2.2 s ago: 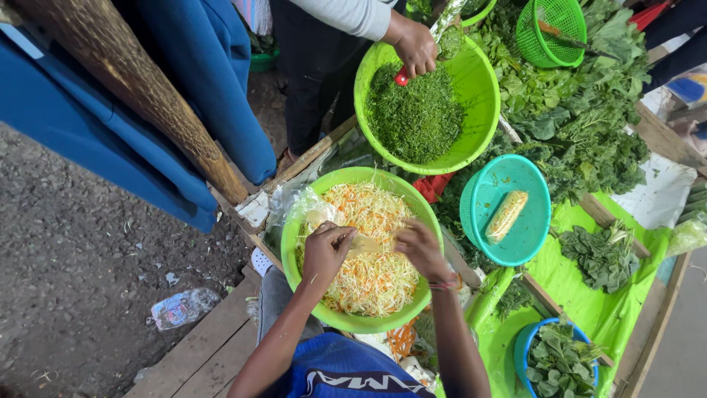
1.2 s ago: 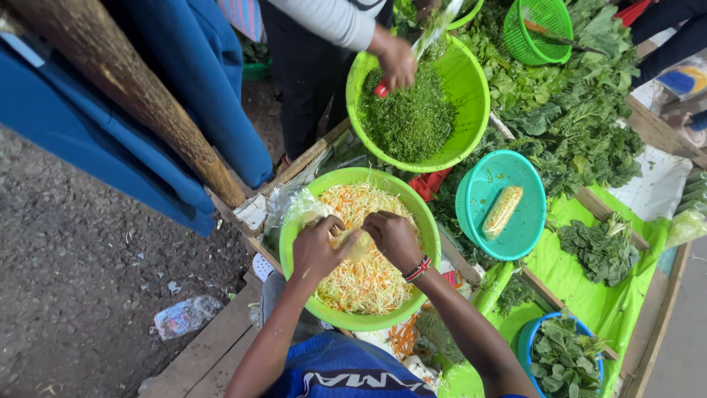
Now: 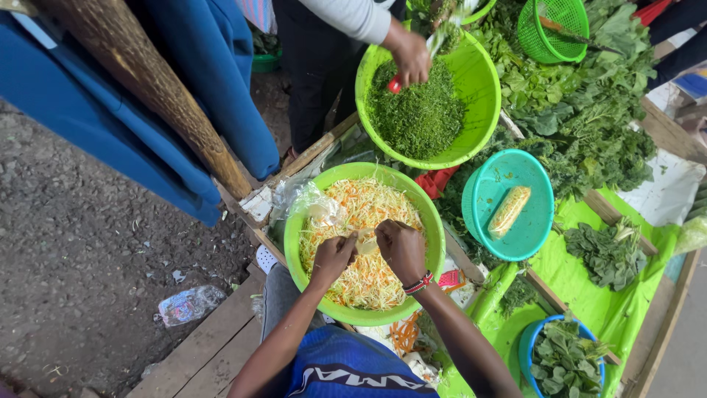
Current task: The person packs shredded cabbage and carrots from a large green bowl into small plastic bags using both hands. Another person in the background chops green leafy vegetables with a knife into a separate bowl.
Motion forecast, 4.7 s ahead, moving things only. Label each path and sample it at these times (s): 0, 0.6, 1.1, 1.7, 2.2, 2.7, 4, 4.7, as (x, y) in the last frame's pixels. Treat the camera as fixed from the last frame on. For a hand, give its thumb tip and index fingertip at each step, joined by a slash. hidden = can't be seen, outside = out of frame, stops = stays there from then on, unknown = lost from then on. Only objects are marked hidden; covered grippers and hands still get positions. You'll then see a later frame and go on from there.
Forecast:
clear plastic bag filled with shredded cabbage and carrot: (368, 242) (371, 238) (369, 242) (419, 82) (522, 130) (419, 281) (392, 270) (414, 147)
left hand: (355, 238)/(355, 253) (356, 240)/(356, 243) (358, 251)/(352, 264) (377, 189)/(372, 192) (381, 186)/(379, 183) (385, 186)/(381, 184) (375, 201)/(373, 203) (381, 218)/(379, 220)
right hand: (378, 232)/(380, 231) (389, 244)/(390, 247) (397, 256)/(397, 266) (442, 187)/(434, 195) (435, 184)/(435, 186) (434, 192)/(438, 191) (419, 203)/(422, 202) (423, 222)/(423, 223)

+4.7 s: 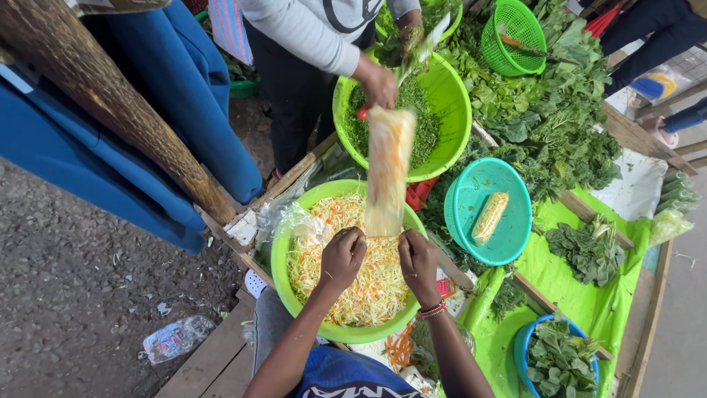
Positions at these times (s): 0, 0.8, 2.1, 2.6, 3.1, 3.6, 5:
clear plastic bag filled with shredded cabbage and carrot: (388, 168) (372, 197) (366, 272) (341, 291) (348, 284) stops
left hand: (363, 238)/(361, 240) (361, 233)/(360, 234) (364, 266)/(363, 262) (344, 270)/(345, 265) (347, 274)/(349, 269) (349, 287)/(356, 282) (351, 276)/(346, 274)
right hand: (402, 238)/(403, 239) (400, 234)/(399, 234) (378, 270)/(378, 257) (356, 274)/(355, 268) (357, 274)/(356, 272) (357, 283)/(355, 278) (353, 283)/(358, 273)

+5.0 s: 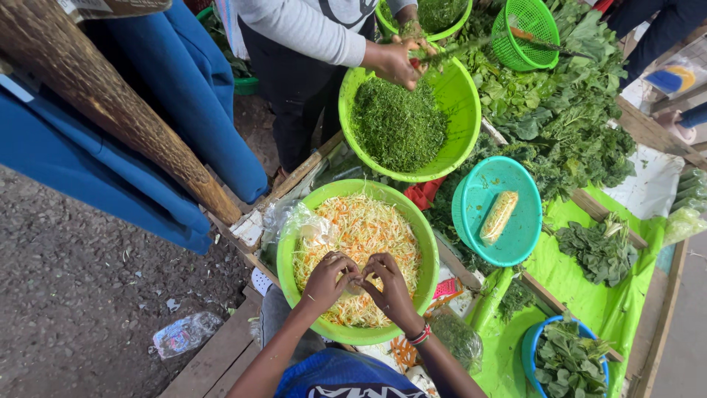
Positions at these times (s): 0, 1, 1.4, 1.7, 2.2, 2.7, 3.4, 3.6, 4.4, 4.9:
clear plastic bag filled with shredded cabbage and carrot: (356, 286) (373, 296) (369, 275) (360, 279) (367, 279) (371, 282) (373, 286) (379, 281) (406, 272) (405, 269)
left hand: (357, 275)/(352, 272) (370, 265)/(360, 260) (355, 263)/(348, 256) (356, 269)/(351, 261) (363, 272)/(361, 262) (368, 276)/(363, 270) (373, 275)/(369, 271) (378, 273)/(374, 268) (367, 241)/(367, 230) (392, 245)/(385, 239)
right hand: (359, 282)/(365, 272) (408, 296)/(406, 302) (385, 276)/(386, 278) (369, 272)/(375, 262) (371, 270)/(373, 266) (376, 277)/(381, 268) (378, 281)/(381, 274) (388, 278)/(389, 271) (427, 262)/(408, 249) (404, 265)/(409, 252)

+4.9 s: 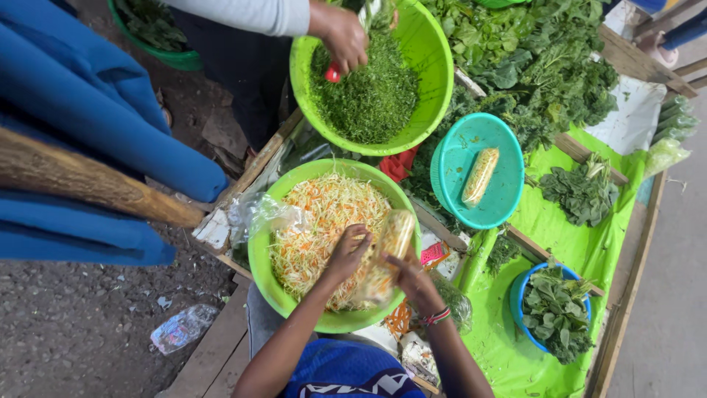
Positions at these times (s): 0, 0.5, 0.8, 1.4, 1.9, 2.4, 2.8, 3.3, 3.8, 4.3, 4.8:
clear plastic bag filled with shredded cabbage and carrot: (388, 256) (472, 181) (472, 180) (464, 186) stops
small clear plastic bag: hidden hidden hidden hidden (283, 227) (269, 227) (296, 241) (338, 231) (330, 256) (330, 252) (330, 249)
left hand: (370, 236)/(364, 227) (458, 170)/(450, 171) (456, 171)/(453, 177) (368, 214)/(383, 218) (302, 237)/(276, 220) (256, 234)/(230, 220) (307, 255)/(276, 233) (291, 239)/(271, 207) (326, 245)/(322, 244) (327, 242)/(311, 227) (322, 243)/(322, 240)
right hand: (385, 256)/(391, 238) (467, 177)/(476, 175) (462, 170)/(479, 175) (409, 234)/(421, 217) (336, 253)/(333, 246) (281, 244)/(284, 234) (315, 240)/(309, 236) (365, 230)/(362, 220) (338, 242)/(339, 236) (348, 243)/(351, 238) (353, 243)/(343, 239)

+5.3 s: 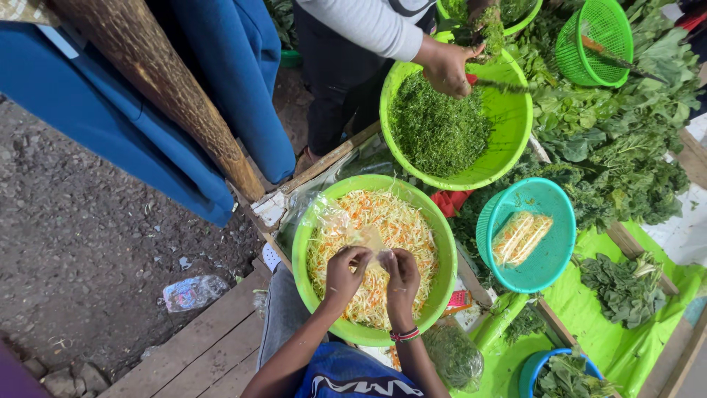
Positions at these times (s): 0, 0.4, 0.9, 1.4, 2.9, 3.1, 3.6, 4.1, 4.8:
small clear plastic bag: (372, 248) (368, 262) (325, 245) (328, 247) (361, 249) (365, 253) (386, 267) (378, 266) (373, 269)
left hand: (372, 258)/(371, 248) (357, 257)/(356, 255) (306, 240)/(306, 242) (313, 239)/(313, 244) (367, 250)/(375, 248) (372, 251)/(379, 249) (386, 266)/(388, 260) (376, 264)/(378, 255) (371, 261)/(376, 257)
right hand: (389, 257)/(389, 253) (377, 269)/(374, 267) (343, 283)/(345, 266) (332, 272)/(342, 249) (387, 274)/(391, 257) (389, 269)/(397, 252) (389, 269)/(401, 256) (380, 272)/(390, 260) (375, 276)/(390, 257)

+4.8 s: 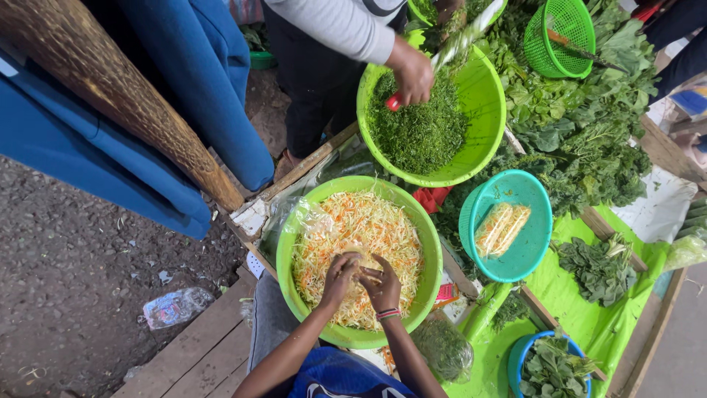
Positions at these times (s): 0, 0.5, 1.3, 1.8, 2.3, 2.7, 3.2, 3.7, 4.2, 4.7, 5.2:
small clear plastic bag: (358, 269) (360, 262) (368, 251) (348, 226) (345, 213) (352, 208) (349, 209) (357, 207) (337, 213) (327, 230) (337, 258)
left hand: (355, 261)/(360, 257) (357, 255)/(359, 245) (361, 233)/(371, 227) (334, 223)/(342, 210) (330, 207)/(338, 196) (337, 203)/(346, 194) (336, 201)/(344, 193) (343, 200)/(351, 193) (321, 209)/(327, 200) (313, 226)/(322, 212) (332, 246)/(337, 240)
right hand: (361, 276)/(375, 255) (372, 273)/(374, 256) (379, 245)/(380, 238) (337, 254)/(338, 252) (332, 270)/(337, 257) (332, 263)/(334, 255) (346, 262)/(344, 251) (355, 255)/(379, 235) (358, 253)/(365, 240) (345, 263)/(349, 243) (375, 278)/(378, 253)

